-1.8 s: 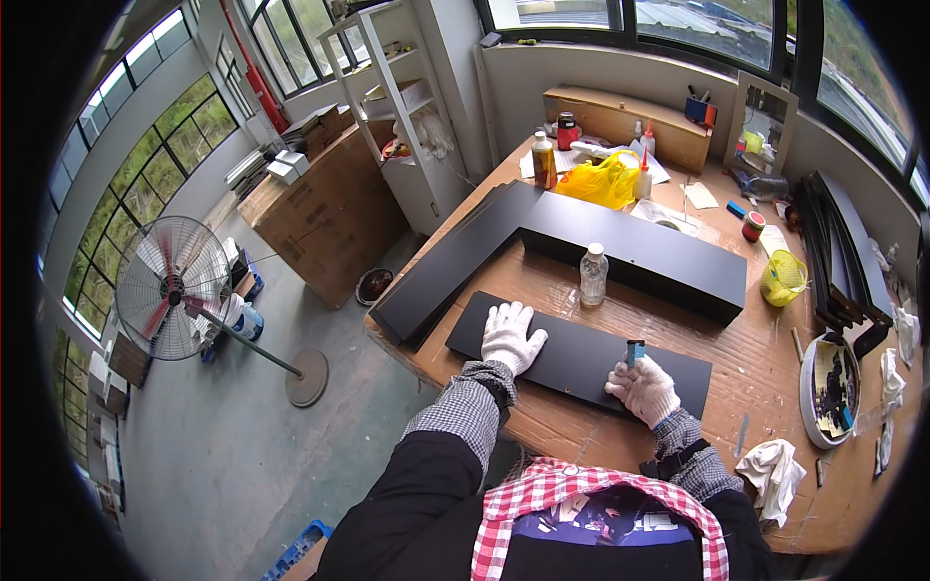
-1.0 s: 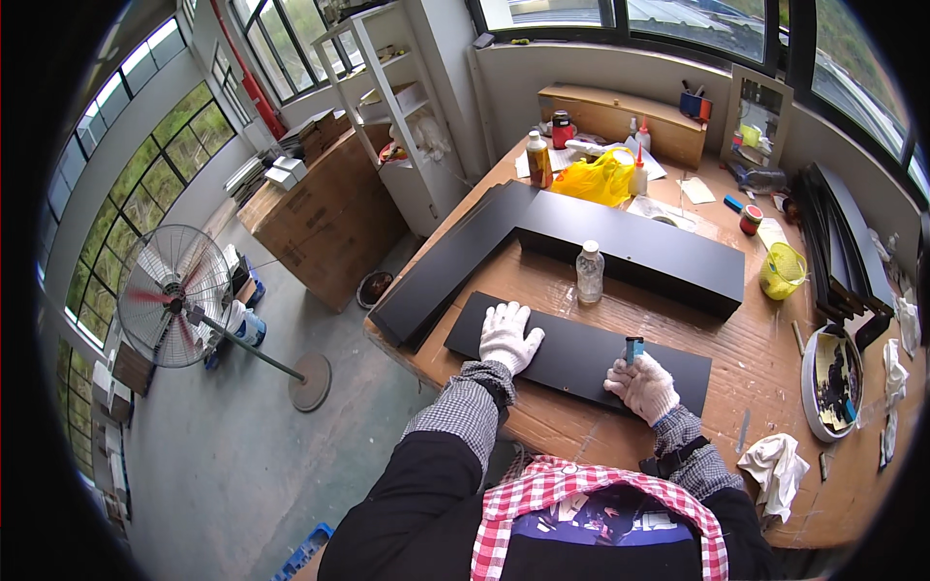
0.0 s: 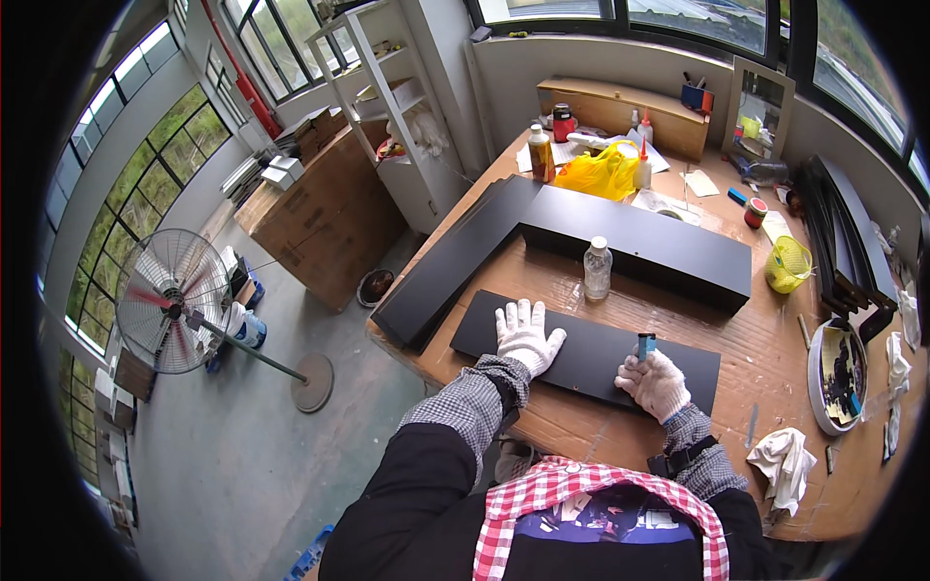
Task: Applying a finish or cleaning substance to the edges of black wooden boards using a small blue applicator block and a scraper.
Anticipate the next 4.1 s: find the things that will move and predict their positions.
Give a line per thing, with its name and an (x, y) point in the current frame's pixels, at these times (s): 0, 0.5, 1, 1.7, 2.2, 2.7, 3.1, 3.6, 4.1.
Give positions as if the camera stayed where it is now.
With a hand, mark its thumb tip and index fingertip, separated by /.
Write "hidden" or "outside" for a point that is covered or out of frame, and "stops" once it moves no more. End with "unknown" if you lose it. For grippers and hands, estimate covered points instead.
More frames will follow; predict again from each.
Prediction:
small blue applicator block: (645, 344) (648, 346) (651, 341) (676, 354) (709, 356) (736, 356) (757, 384) stops
thin metal scraper blade: (751, 424) (751, 424) (751, 424) (751, 424) (751, 424) (754, 417) (755, 411) (749, 408) (550, 357)
left hand: (559, 332)/(536, 302) (618, 372)/(620, 331) (515, 318)/(487, 291) (496, 340)/(467, 306) (512, 356)/(491, 303) (497, 330)/(465, 301) (488, 326)/(465, 302) (492, 334)/(471, 310) (493, 335)/(475, 313)
right hand: (652, 349)/(638, 352) (657, 354)/(639, 354) (661, 346)/(643, 349) (688, 366)/(668, 361) unknown

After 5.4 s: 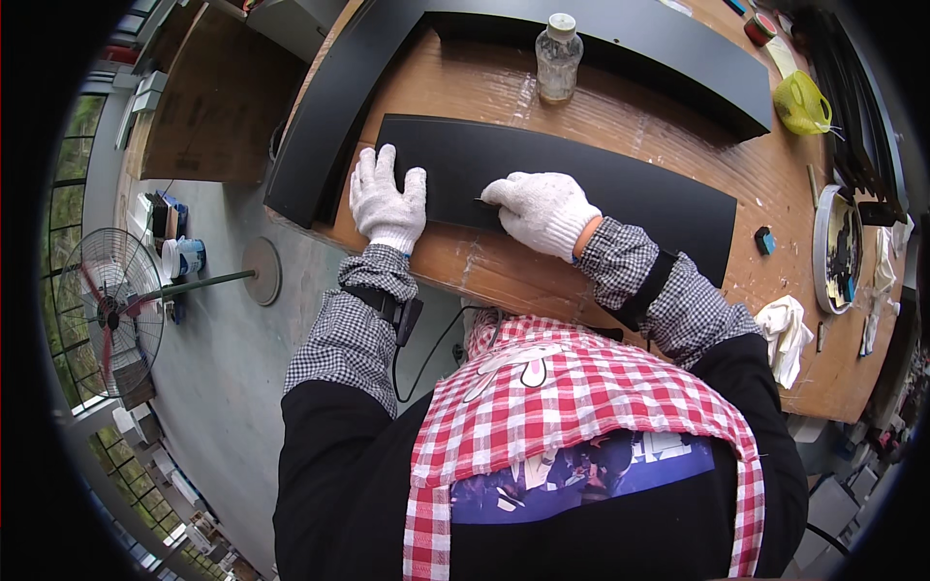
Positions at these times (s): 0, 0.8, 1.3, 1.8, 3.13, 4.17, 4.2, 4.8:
thin metal scraper blade: hidden (491, 201) (640, 203) hidden (760, 281) stops
black wooden board: (555, 186) (555, 186) (570, 205) (556, 195) (553, 206) stops

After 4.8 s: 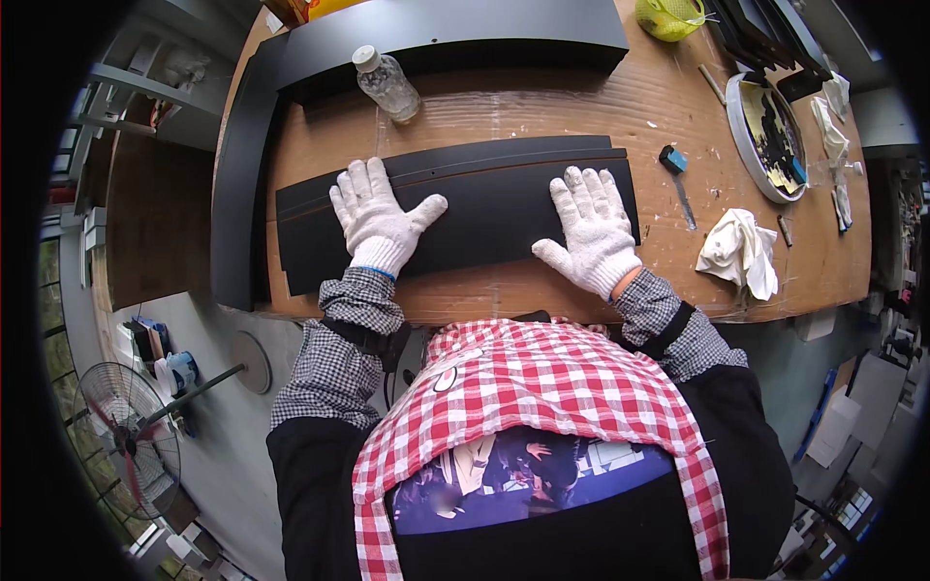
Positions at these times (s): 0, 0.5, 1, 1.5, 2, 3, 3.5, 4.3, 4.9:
small blue applicator block: (673, 158) (671, 158) (657, 152) (493, 219) (277, 217) (279, 223) (289, 255) (459, 302) (661, 181)
left hand: (438, 203)/(373, 162) (349, 194)/(316, 182) (347, 196)/(316, 183) (441, 212)/(442, 182) (281, 218)/(277, 206) (282, 217)/(276, 217) (286, 248)/(286, 249) (460, 308)/(421, 232) (316, 255)/(281, 252)
right hand: (540, 243)/(560, 181) (670, 158)/(691, 134) (660, 152)/(658, 143) (508, 216)/(489, 177) (436, 219)/(430, 177) (433, 234)/(421, 208) (434, 233)/(421, 207) (447, 297)/(431, 257) (669, 188)/(657, 183)

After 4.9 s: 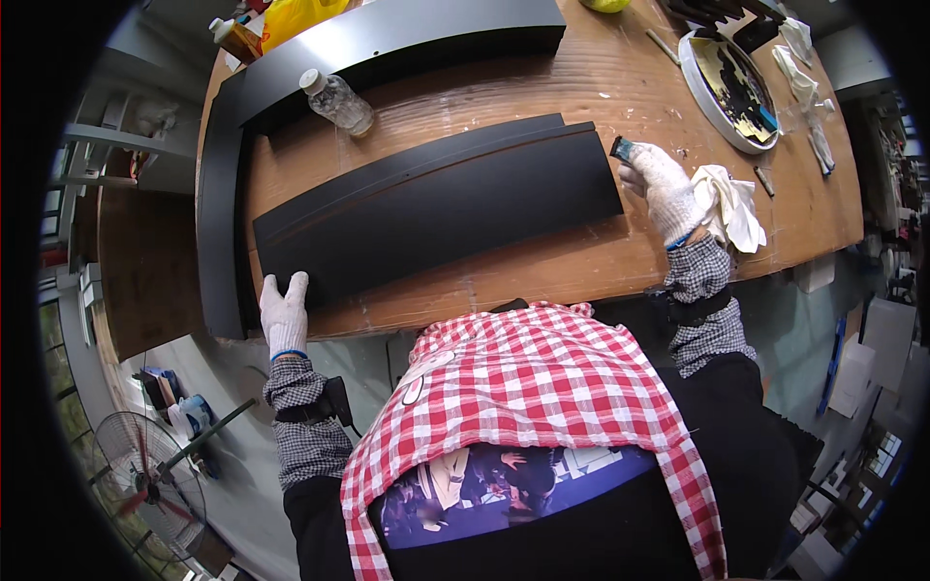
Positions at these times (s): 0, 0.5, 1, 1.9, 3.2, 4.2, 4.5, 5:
small blue applicator block: (623, 150) (636, 134) (689, 50) (567, 122) (558, 143) (577, 103) (610, 91) (662, 117)
black wooden board: (436, 211) (446, 207) (425, 211) (208, 202) (220, 198) stops
black wooden board: (414, 153) (414, 153) (414, 153) (414, 153) (414, 153) (423, 187) (422, 183) (431, 204)
left hand: (299, 273)/(267, 275) (276, 303)/(281, 289) (275, 363)/(282, 343) (181, 318)/(190, 305) (312, 200)/(269, 201) (282, 218)/(262, 229) (246, 232)/(259, 234) (247, 289)/(260, 282)
right hand: (632, 155)/(621, 153) (655, 141)/(636, 128) (704, 53)/(675, 36) (582, 120)/(563, 117) (558, 150)/(553, 132) (584, 99)/(580, 100) (622, 90)/(611, 88) (675, 118)/(649, 114)

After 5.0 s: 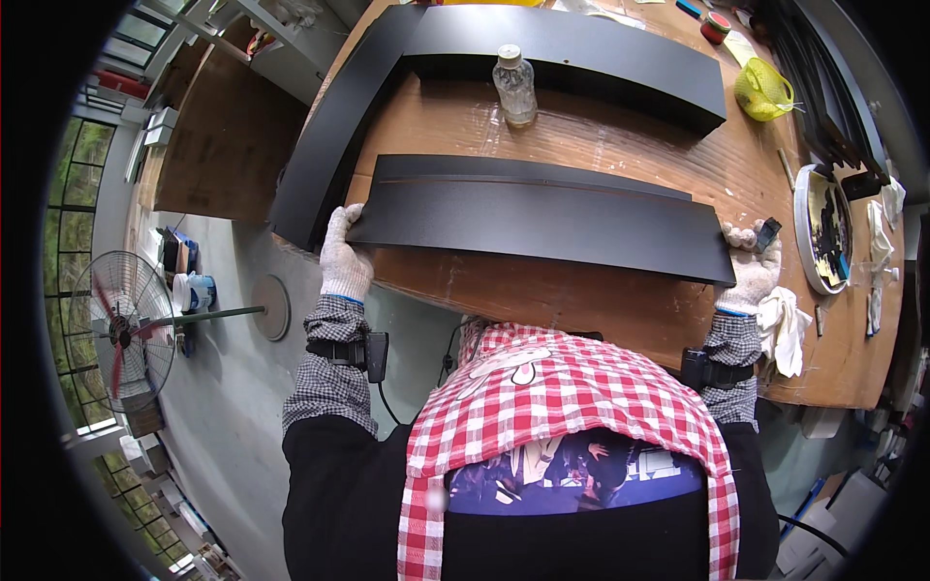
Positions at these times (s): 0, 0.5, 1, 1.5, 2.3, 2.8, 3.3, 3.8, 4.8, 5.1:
small blue applicator block: (766, 232) (694, 225) (682, 238) (676, 234) (731, 185) (726, 210) (727, 236) (722, 228) (698, 247) (696, 311)
left hand: (336, 206)/(352, 205) (401, 188)/(370, 177) (520, 222)/(497, 171) (620, 298)/(629, 249) (506, 197)/(489, 160) (506, 190)/(494, 156) (494, 183)/(485, 156) (497, 190)/(487, 162) unknown
right hand: (775, 238)/(757, 225) (702, 229)/(698, 218) (681, 242)/(687, 227) (673, 240)/(680, 225) (733, 192)/(727, 181) (726, 208)/(725, 204) (722, 240)/(725, 235) (723, 232)/(729, 226) (698, 253)/(700, 241) (693, 314)/(703, 301)

